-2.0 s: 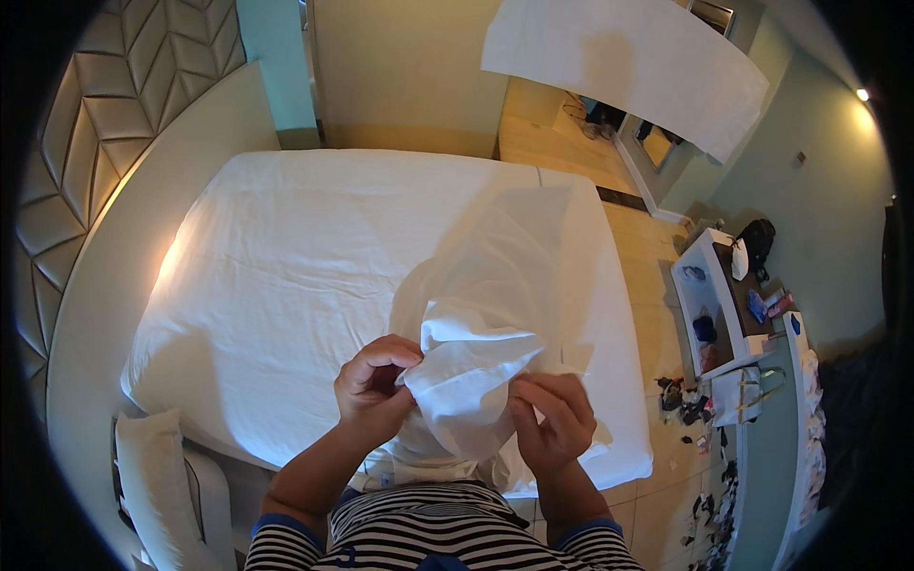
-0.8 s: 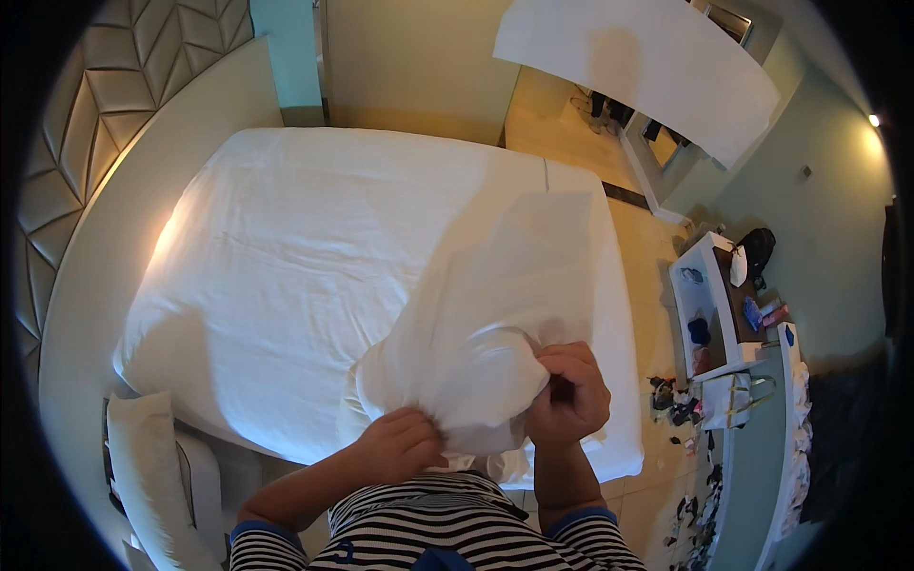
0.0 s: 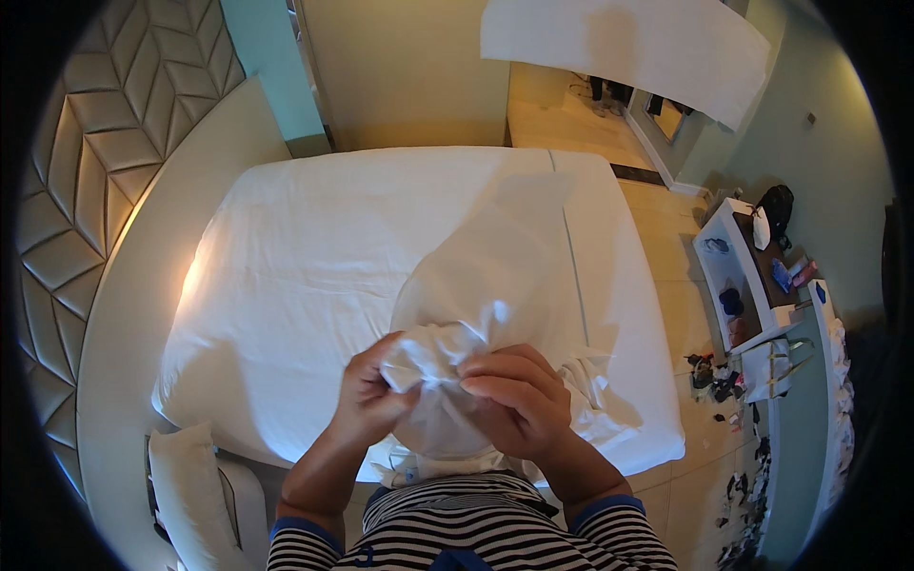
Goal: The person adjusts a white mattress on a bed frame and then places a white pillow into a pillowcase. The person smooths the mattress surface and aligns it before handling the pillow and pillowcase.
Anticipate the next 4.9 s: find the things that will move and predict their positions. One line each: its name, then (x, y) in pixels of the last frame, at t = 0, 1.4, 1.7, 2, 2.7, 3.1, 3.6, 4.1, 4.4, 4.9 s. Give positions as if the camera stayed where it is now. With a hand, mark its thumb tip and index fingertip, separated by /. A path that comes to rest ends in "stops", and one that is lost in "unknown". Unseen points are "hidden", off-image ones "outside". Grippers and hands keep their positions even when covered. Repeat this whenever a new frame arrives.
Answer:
white pillow in pillowcase: (464, 343) (432, 325) (423, 339) (420, 367) (406, 391) (382, 384) (399, 359) (385, 377) (381, 378) (387, 373)
left hand: (426, 390)/(421, 341) (356, 384)/(314, 347) (340, 382)/(312, 363) (334, 445)/(306, 412) (314, 498)/(289, 479) (211, 424)/(207, 409) (334, 382)/(276, 331) (348, 360)/(356, 337) (367, 391)/(389, 370) (359, 384)/(358, 342)
right hand: (476, 391)/(481, 378) (431, 428)/(420, 417) (444, 447)/(438, 438) (524, 350)/(532, 332) (474, 292)/(455, 258) (507, 315)/(512, 274) (477, 349)/(469, 321) (470, 378)/(458, 356) (470, 369)/(464, 359) (472, 372)/(469, 362)

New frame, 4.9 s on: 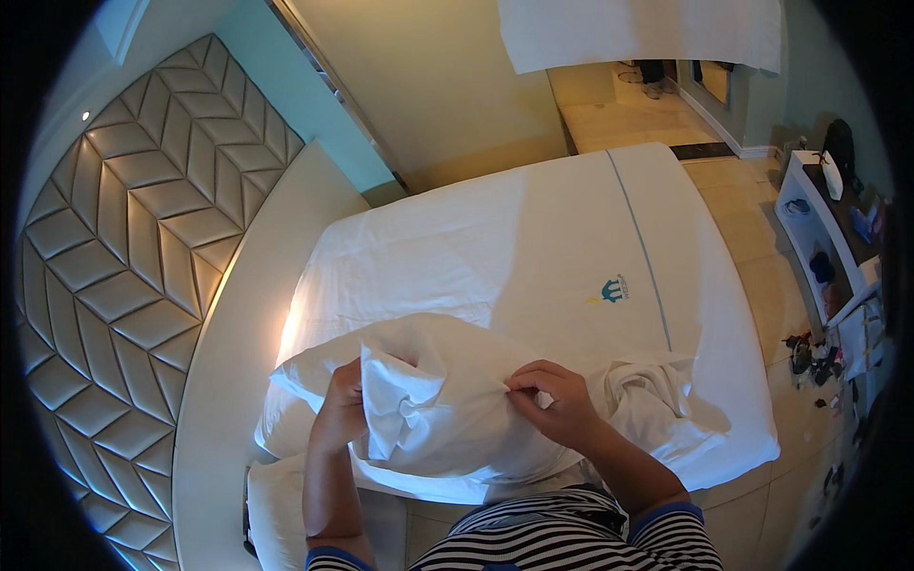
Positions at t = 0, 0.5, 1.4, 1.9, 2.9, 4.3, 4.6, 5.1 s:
left hand: (411, 410)/(406, 374) (402, 390)/(392, 366) (434, 395)/(449, 372) (456, 385)/(478, 364) (433, 384)/(430, 374) (453, 374)/(451, 346) (457, 402)/(466, 365) (466, 395)/(473, 359)
right hand: (521, 394)/(516, 385) (562, 381)/(566, 377) (496, 390)/(494, 374) (494, 380)/(491, 373) (541, 377)/(540, 366) (506, 376)/(504, 364) (505, 369)/(501, 358) (517, 359)/(511, 354)

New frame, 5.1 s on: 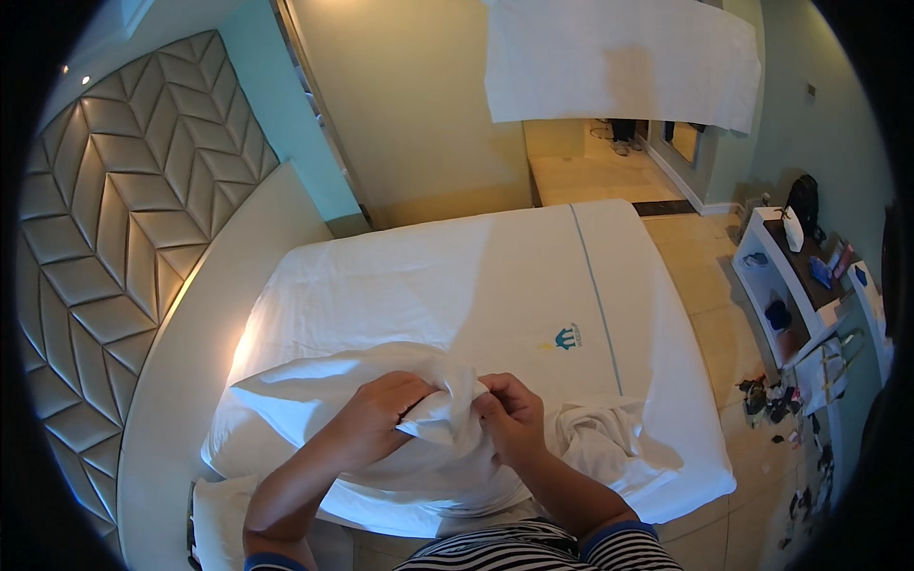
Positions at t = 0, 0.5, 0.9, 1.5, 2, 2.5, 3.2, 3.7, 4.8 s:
white pillow in pillowcase: (407, 435) (406, 436) (416, 434) (422, 430) (412, 429) (418, 416) (416, 425) (412, 428) (413, 433)
left hand: (430, 428)/(439, 394) (438, 421)/(438, 395) (429, 415)/(431, 386) (446, 428)/(444, 408) (450, 420)/(452, 400) (423, 404)/(428, 386) (388, 380)/(394, 378) (394, 383)/(400, 385) (446, 427)/(432, 384)
right hand: (480, 397)/(474, 391) (494, 403)/(501, 393) (495, 419)/(492, 408) (471, 438)/(478, 428) (516, 431)/(520, 418) (499, 404)/(494, 396) (528, 415)/(526, 409) (491, 412)/(496, 401) (464, 416)/(466, 387)

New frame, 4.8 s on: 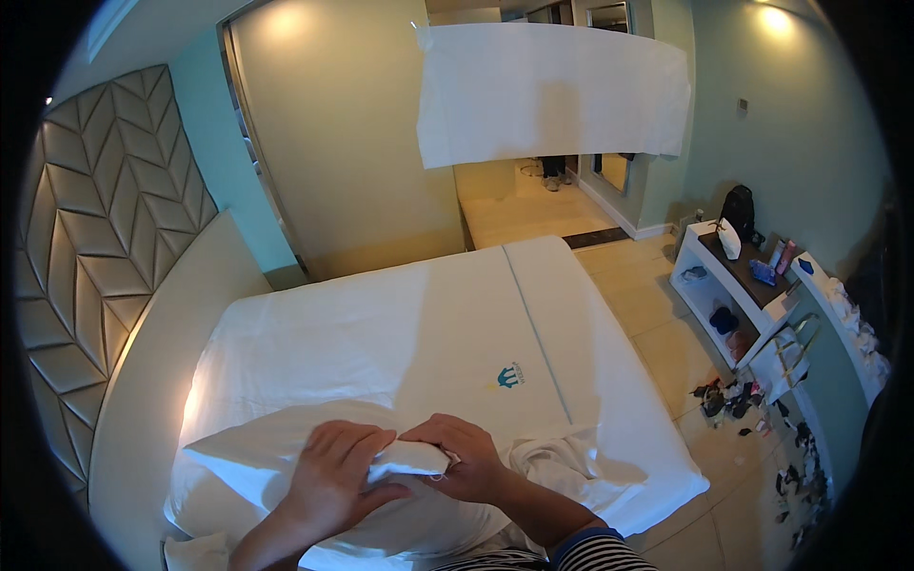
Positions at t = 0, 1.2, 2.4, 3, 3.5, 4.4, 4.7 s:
left hand: (395, 477)/(375, 437) (384, 467)/(365, 447) (394, 463)/(371, 441) (388, 461)/(364, 448) (414, 481)/(390, 461) (346, 485)/(340, 464) (334, 469)/(329, 463)
right hand: (411, 465)/(408, 437) (440, 483)/(443, 473) (469, 479)/(469, 476) (472, 491)/(479, 489) (490, 478)/(492, 474) (451, 487)/(443, 467) (430, 483)/(431, 451)

